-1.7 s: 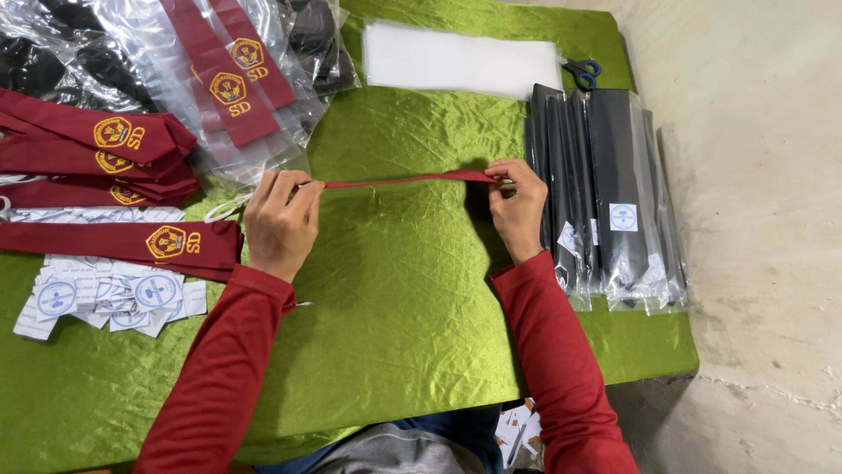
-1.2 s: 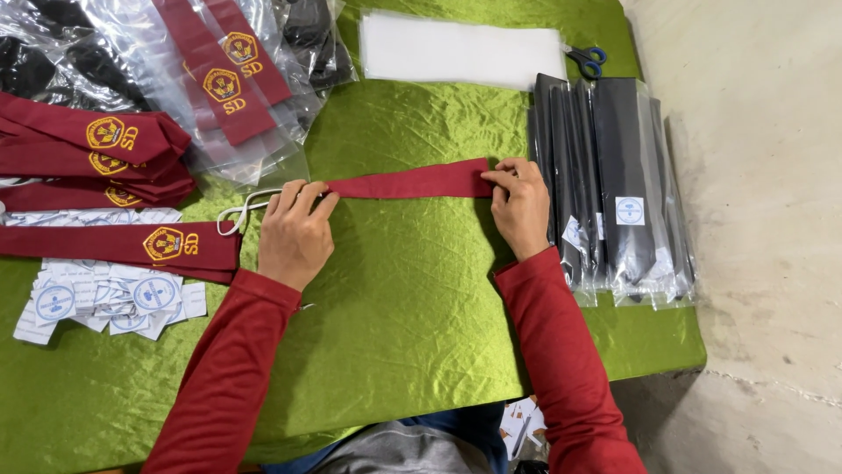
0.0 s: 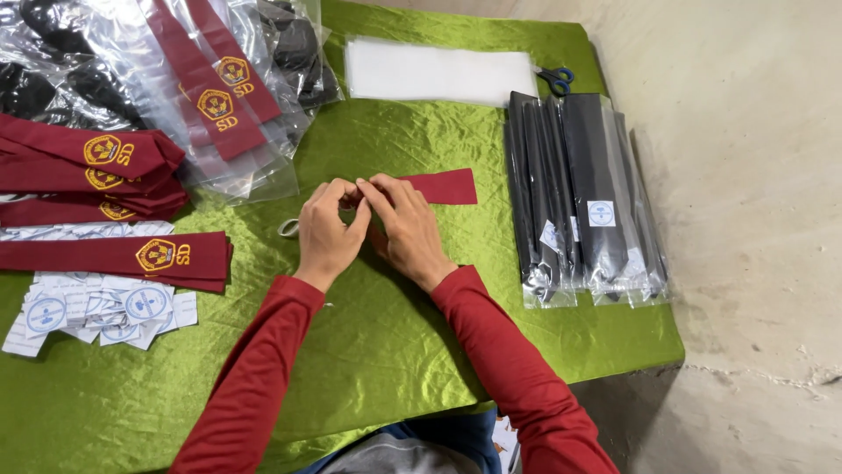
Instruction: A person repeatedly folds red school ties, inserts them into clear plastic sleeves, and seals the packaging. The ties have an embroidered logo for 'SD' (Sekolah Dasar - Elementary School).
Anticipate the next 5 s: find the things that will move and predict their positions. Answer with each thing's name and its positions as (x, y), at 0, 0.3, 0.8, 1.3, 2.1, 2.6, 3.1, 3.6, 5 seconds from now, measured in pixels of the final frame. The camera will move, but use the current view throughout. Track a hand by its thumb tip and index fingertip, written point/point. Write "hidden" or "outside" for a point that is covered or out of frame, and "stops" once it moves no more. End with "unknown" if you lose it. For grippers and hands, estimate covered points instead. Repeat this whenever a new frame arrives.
red school tie with SD logo: (418, 187) (428, 194) (418, 239) (402, 253) (425, 236) (423, 235) (413, 233) (413, 238) (389, 231)
left hand: (368, 201)/(359, 203) (372, 202)/(366, 182) (311, 176)/(301, 158) (398, 230)/(382, 187) (419, 250)/(408, 258) (418, 252)/(406, 253) (416, 248)/(427, 251) (419, 257)/(423, 259) (386, 248)/(376, 275)
right hand: (369, 214)/(362, 184) (381, 206)/(375, 207) (420, 185)/(421, 215) (375, 220)/(387, 230) (436, 182)/(444, 189) (441, 173)/(449, 169) (430, 162)/(430, 155) (440, 157)/(438, 149) (404, 157)/(404, 149)

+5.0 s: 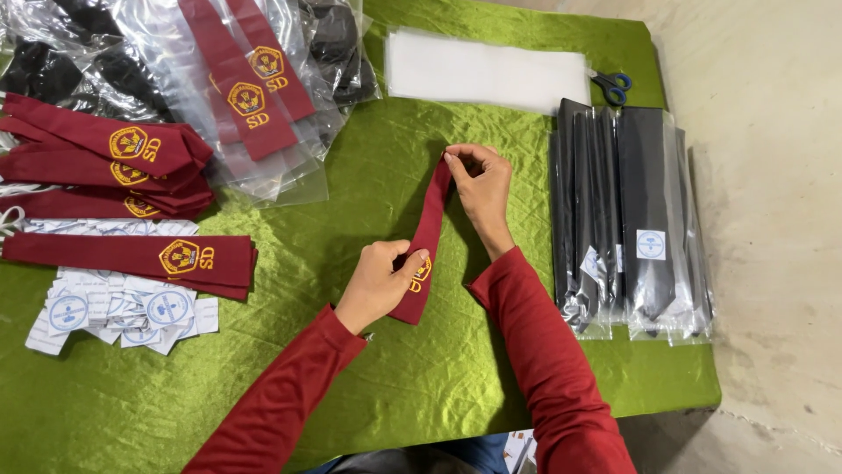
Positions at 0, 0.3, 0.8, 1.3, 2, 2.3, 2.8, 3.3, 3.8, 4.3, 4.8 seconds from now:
red school tie with SD logo: (426, 234) (425, 232) (423, 234) (423, 233) (429, 233) (429, 238) (430, 241) (432, 239) (431, 243) (425, 252) (445, 253)
left hand: (422, 253)/(410, 281) (427, 250)/(420, 224) (444, 287)/(442, 242) (446, 284)/(442, 237) (439, 277)/(444, 236) (426, 255)/(431, 236) (430, 259)/(437, 241) (444, 276)/(445, 248) (437, 283)/(434, 273) (432, 197)/(428, 173) (446, 199)/(449, 176)
right hand: (446, 155)/(448, 147) (445, 156)/(446, 149) (447, 154)/(445, 147) (450, 170)/(450, 160) (438, 187)/(440, 170) (436, 185)/(438, 172) (436, 187)/(437, 171) (436, 207)/(430, 183) (446, 189)/(450, 157) (445, 178)/(450, 174) (450, 177)/(442, 182)

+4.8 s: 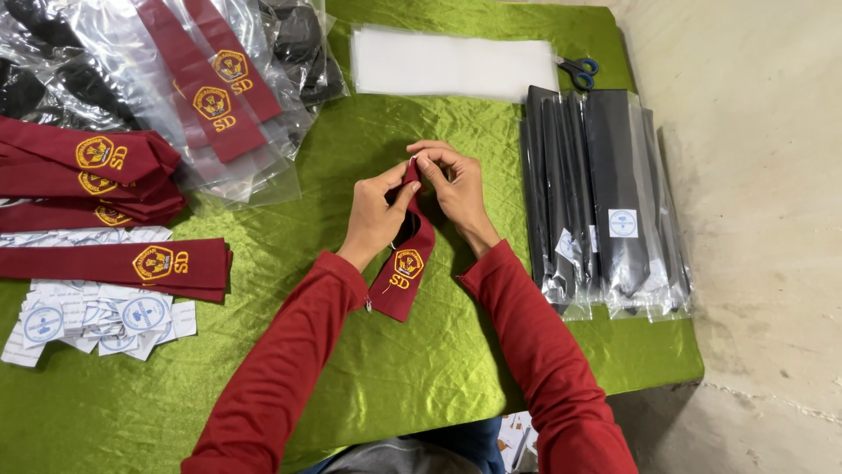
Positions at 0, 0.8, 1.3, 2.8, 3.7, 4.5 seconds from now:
left hand: (417, 181)/(419, 158) (409, 171)/(404, 187) (407, 172)/(407, 167) (410, 177)/(411, 170) (427, 237)/(437, 223) (414, 232)/(422, 234)
right hand: (417, 159)/(410, 164) (413, 157)/(408, 161) (416, 155)/(408, 163) (412, 160)/(411, 162) (422, 143)/(424, 159) (435, 135)/(430, 146)

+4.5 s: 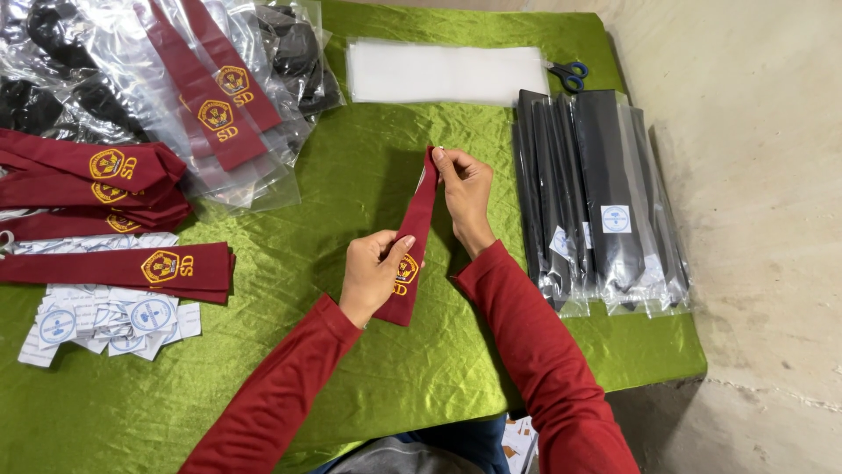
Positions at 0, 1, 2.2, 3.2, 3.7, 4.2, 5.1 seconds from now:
red school tie with SD logo: (414, 232) (416, 243) (413, 245) (407, 246) (406, 242) (403, 250) (401, 242)
left hand: (415, 241)/(424, 243) (411, 251)/(417, 251) (410, 255)/(408, 248) (398, 262)/(389, 267) (400, 274)/(414, 247) (394, 381)/(386, 323) (427, 288)/(421, 245)
right hand: (434, 148)/(429, 159) (425, 158)/(425, 157) (429, 162)/(439, 169) (422, 168)/(433, 172) stops

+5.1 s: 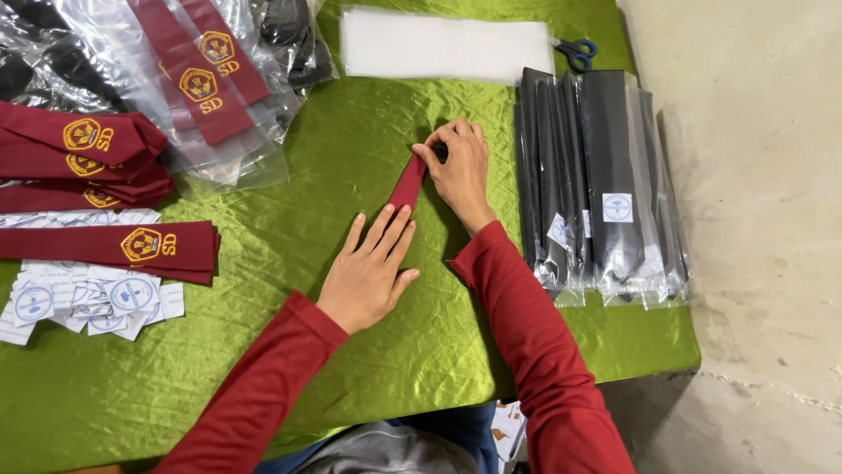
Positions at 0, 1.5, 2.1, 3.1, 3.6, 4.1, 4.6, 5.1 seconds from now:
red school tie with SD logo: (392, 221) (397, 226) (401, 230) (396, 238) (389, 245) (388, 233) (383, 221) (380, 220)
left hand: (418, 270)/(413, 225) (396, 230)/(381, 229) (395, 237)/(379, 212) (400, 319)/(391, 266) (385, 377)/(379, 331) (374, 173)/(363, 141) (392, 180)/(382, 144) (388, 176)/(375, 140)
right hand: (416, 146)/(429, 151) (418, 147)/(434, 151) (419, 148)/(437, 152) (383, 259)/(368, 224) (412, 165)/(436, 131) (386, 152)/(397, 160) (409, 96)/(408, 107) (424, 79)/(423, 72)

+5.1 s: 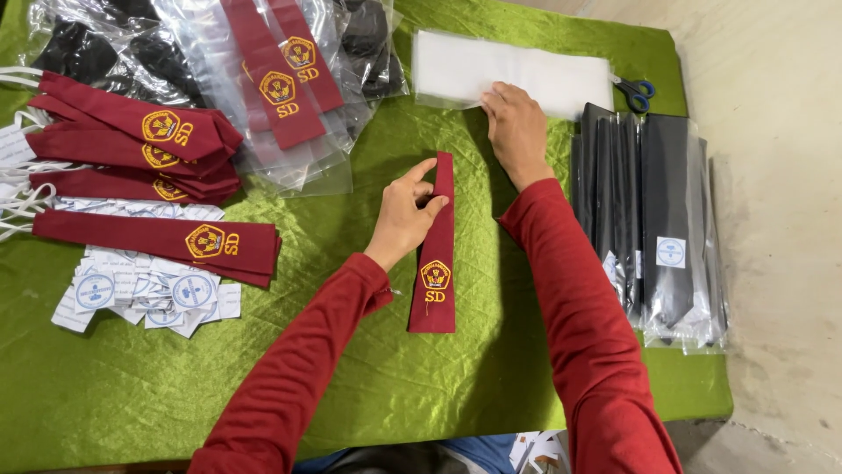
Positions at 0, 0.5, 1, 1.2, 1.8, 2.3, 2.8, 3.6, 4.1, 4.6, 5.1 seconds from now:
clear plastic sleeve: (510, 79) (528, 46) (474, 69) (448, 92) (441, 95) (434, 97) (436, 95) (438, 101) (445, 115) (445, 125) (446, 148)
left hand: (445, 196)/(435, 159) (449, 200)/(440, 161) (439, 163)/(410, 121) (419, 160)/(413, 141) (416, 147)/(407, 134) (419, 137)/(406, 118) (422, 153)/(405, 123) (460, 260)/(449, 227) (463, 261)/(445, 224) (462, 337)/(449, 325) (453, 334)/(447, 323)
right hand: (484, 103)/(484, 95) (541, 36)/(529, 29) (533, 10)/(519, 6) (504, 34)/(486, 22) (448, 166)/(455, 147) (458, 151)/(460, 154) (457, 154)/(463, 159) (458, 169)/(464, 169) (462, 188)/(467, 191) (463, 205)/(467, 205) (462, 243)/(466, 242)

